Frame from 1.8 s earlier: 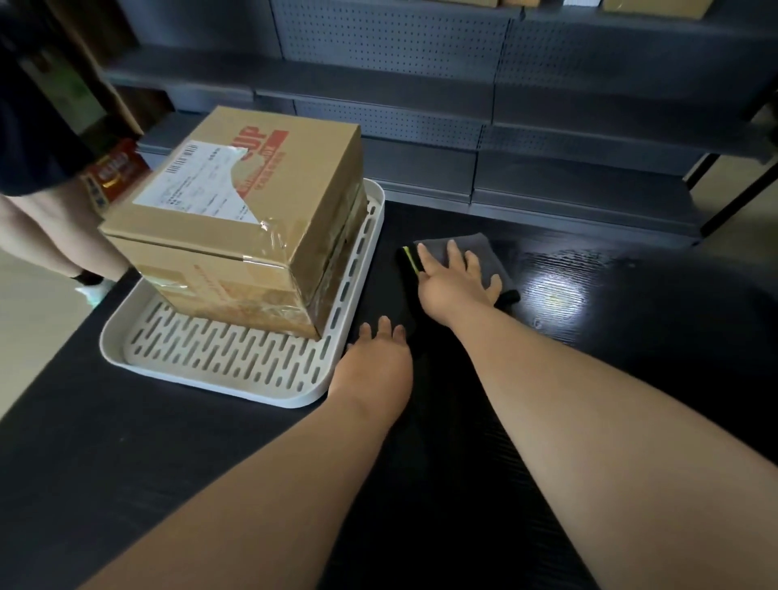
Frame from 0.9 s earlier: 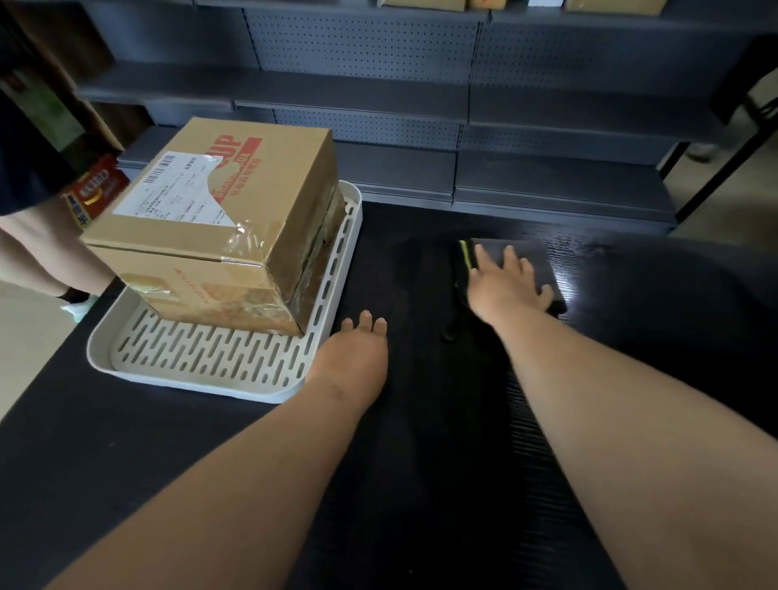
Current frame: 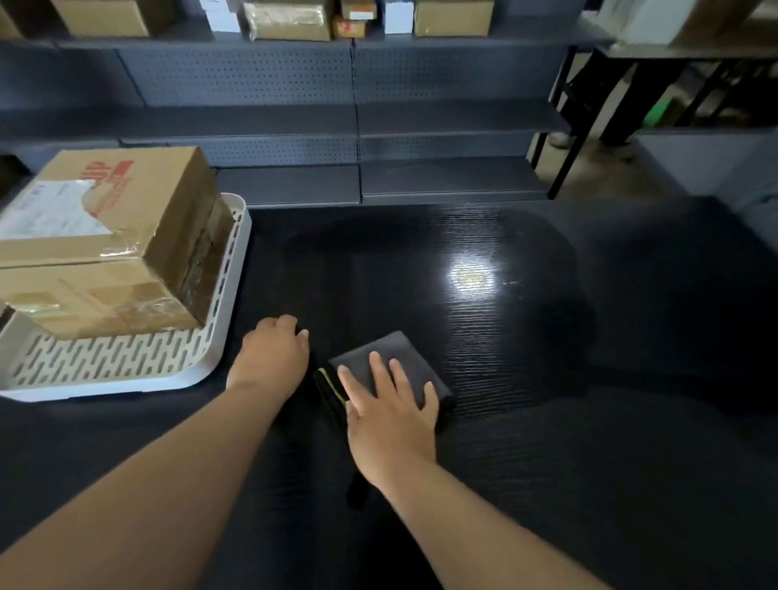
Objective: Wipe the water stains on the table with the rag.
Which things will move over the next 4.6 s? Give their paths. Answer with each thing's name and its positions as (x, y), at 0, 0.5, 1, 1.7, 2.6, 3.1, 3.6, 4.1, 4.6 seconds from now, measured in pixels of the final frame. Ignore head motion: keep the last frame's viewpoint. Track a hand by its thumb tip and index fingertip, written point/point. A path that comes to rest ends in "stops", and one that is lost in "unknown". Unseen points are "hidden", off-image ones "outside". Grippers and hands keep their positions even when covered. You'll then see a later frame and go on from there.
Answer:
folded gray rag with yellow-green trim: (384, 383) (460, 366) (514, 331) (461, 251) (425, 233) (536, 271) (529, 328) (441, 374) (416, 374)
left hand: (303, 328)/(291, 322) (355, 325)/(343, 309) (421, 301)/(410, 285) (419, 268)/(409, 256) (350, 278)/(340, 266) (328, 303)/(323, 285) (313, 339)/(309, 318) (315, 343)/(313, 322) (326, 350)/(315, 326)
right hand: (352, 396)/(342, 355) (433, 370)/(435, 331) (484, 334)/(478, 298) (445, 251)/(428, 233) (407, 237)/(399, 215) (513, 263)/(519, 247) (503, 319)/(503, 297) (422, 373)/(419, 340) (386, 370)/(389, 336)

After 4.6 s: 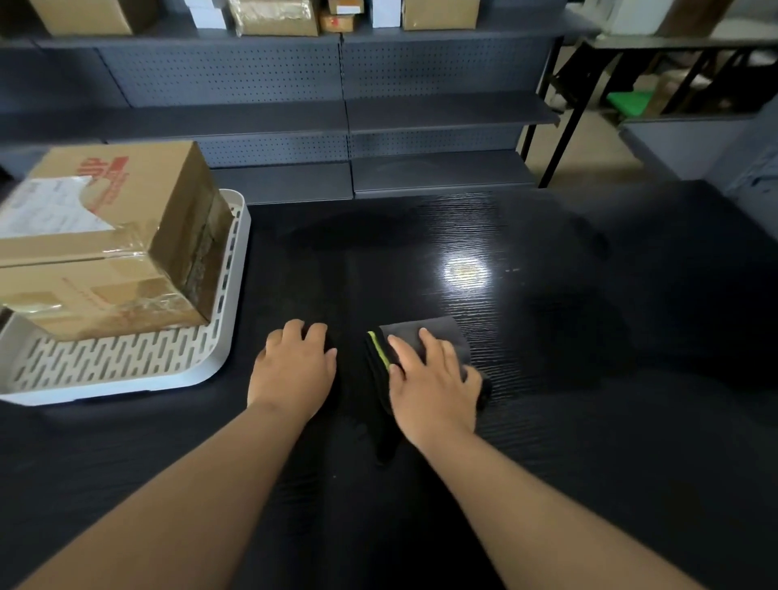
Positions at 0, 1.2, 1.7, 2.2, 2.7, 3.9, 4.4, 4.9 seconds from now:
folded gray rag with yellow-green trim: (425, 364) (341, 254) (382, 219) (449, 248) (418, 301) (560, 282) (553, 225) (548, 206)
left hand: (334, 343)/(322, 319) (308, 317)/(315, 300) (302, 324)/(317, 296) (300, 318)/(317, 290) (295, 316)/(312, 291) (450, 284)/(439, 255) (467, 262)/(454, 247) (464, 263)/(446, 251)
right hand: (396, 361)/(396, 327) (325, 273)/(307, 231) (360, 219)/(356, 199) (423, 245)/(429, 225) (395, 301)/(390, 268) (535, 270)/(531, 249) (532, 219)/(524, 201) (533, 201)/(524, 185)

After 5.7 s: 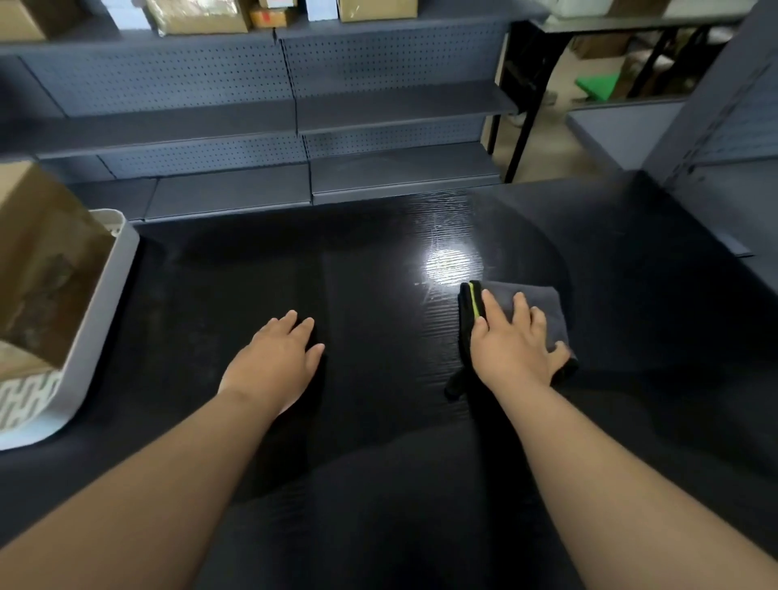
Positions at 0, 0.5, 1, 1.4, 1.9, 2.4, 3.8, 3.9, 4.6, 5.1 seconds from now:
folded gray rag with yellow-green trim: (517, 327) (369, 384) (351, 376) (431, 339) (409, 335) (410, 334) (368, 338) (368, 332) (363, 232) (370, 226)
left hand: (319, 340)/(309, 309) (271, 367)/(271, 333) (254, 367)/(274, 331) (244, 370)/(274, 331) (273, 368)/(274, 334) (279, 368)/(275, 332) (293, 365)/(280, 323) (298, 359)/(285, 310) (308, 348)/(290, 299) (306, 352)/(291, 297)
right hand: (484, 316)/(487, 286) (337, 392)/(331, 351) (315, 377)/(317, 341) (396, 330)/(405, 307) (378, 330)/(385, 301) (378, 330)/(385, 300) (335, 343)/(334, 310) (335, 338)/(334, 305) (336, 233)/(333, 212) (344, 228)/(340, 207)

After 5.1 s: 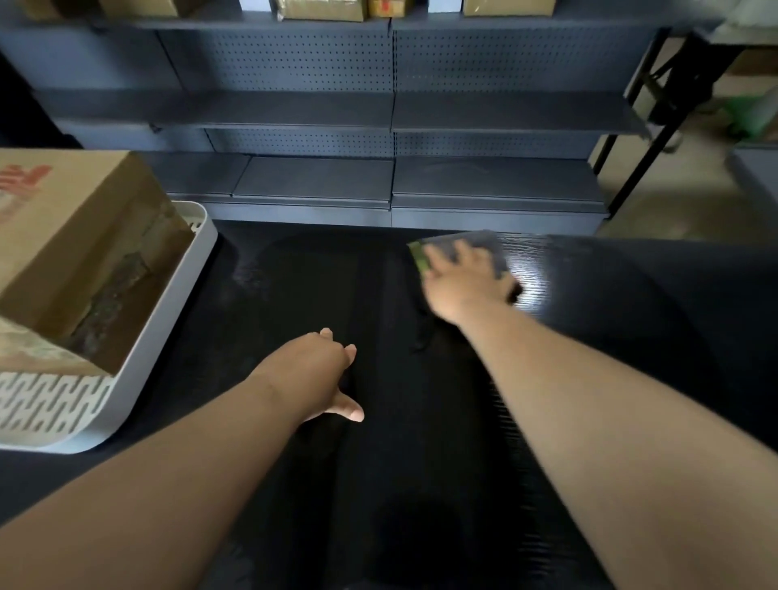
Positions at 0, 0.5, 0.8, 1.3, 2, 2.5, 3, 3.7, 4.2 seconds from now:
folded gray rag with yellow-green trim: (462, 266) (535, 333) (616, 397) (534, 443) (682, 475) (396, 504) (454, 451) (567, 366) (603, 295)
left hand: (364, 412)/(358, 336) (364, 408)/(358, 333) (361, 419)/(358, 342) (358, 417)/(354, 341) (358, 419)/(355, 341) (357, 419)/(354, 341) (358, 419)/(355, 340) (382, 420)/(375, 328) (458, 382)/(448, 296)
right hand: (432, 264)/(431, 237) (497, 319)/(508, 293) (575, 376)/(585, 346) (494, 419)/(509, 384) (638, 437)/(654, 407) (351, 511)/(348, 453) (417, 449)/(421, 396) (531, 353)/(540, 320) (573, 284)/(574, 258)

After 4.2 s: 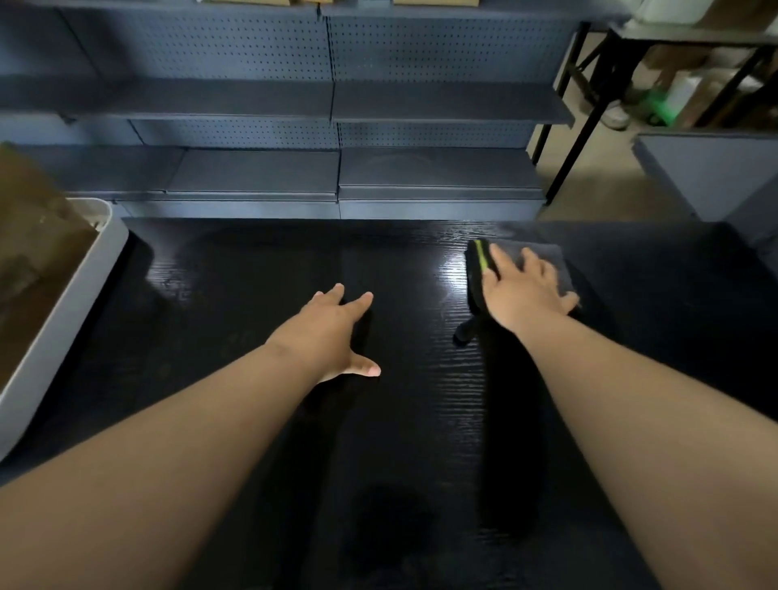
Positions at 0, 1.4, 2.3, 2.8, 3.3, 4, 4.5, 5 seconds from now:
folded gray rag with yellow-green trim: (519, 276) (560, 370) (377, 354) (315, 284) (350, 253) (247, 296) (343, 356) (217, 505)
left hand: (380, 370)/(371, 286) (368, 373)/(358, 305) (268, 387)/(265, 318) (272, 389)/(270, 318) (275, 388)/(273, 318) (153, 311)/(159, 287) (163, 336)/(167, 308) (172, 361)/(180, 334)
right hand: (491, 268)/(493, 242) (527, 352)/(537, 319) (344, 346)/(342, 309) (281, 288)/(277, 259) (317, 247)/(322, 226) (207, 304)/(197, 274) (312, 363)/(305, 330) (192, 573)/(172, 525)

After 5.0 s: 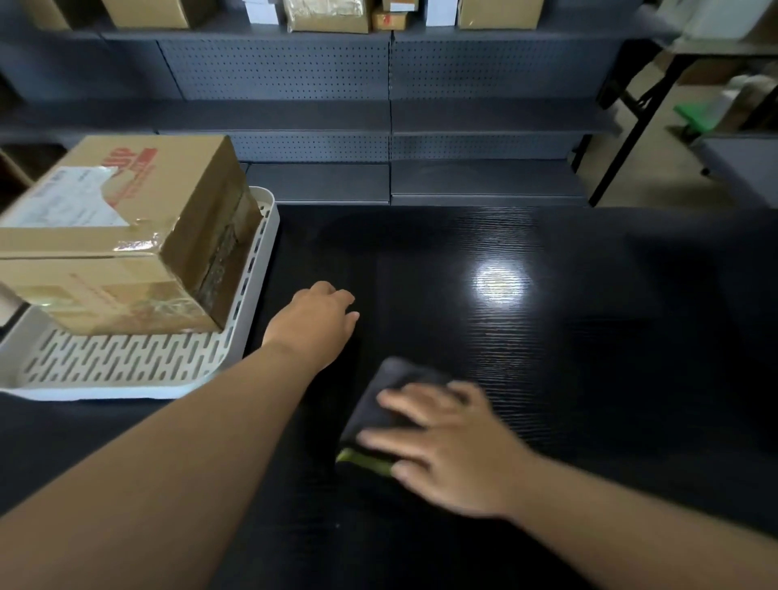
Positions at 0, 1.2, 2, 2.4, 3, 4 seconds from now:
folded gray rag with yellow-green trim: (407, 418) (498, 383) (639, 328) (606, 264) (631, 227) (633, 321)
left hand: (355, 307)/(348, 291) (359, 333)/(358, 311) (428, 303)/(419, 288) (442, 280)/(430, 280) (461, 263)/(447, 257) (416, 306)/(407, 298)
right hand: (399, 468)/(371, 434) (479, 397)/(460, 361) (608, 314)/(612, 290) (579, 253)/(577, 234) (607, 218)/(609, 204) (599, 302)/(608, 281)

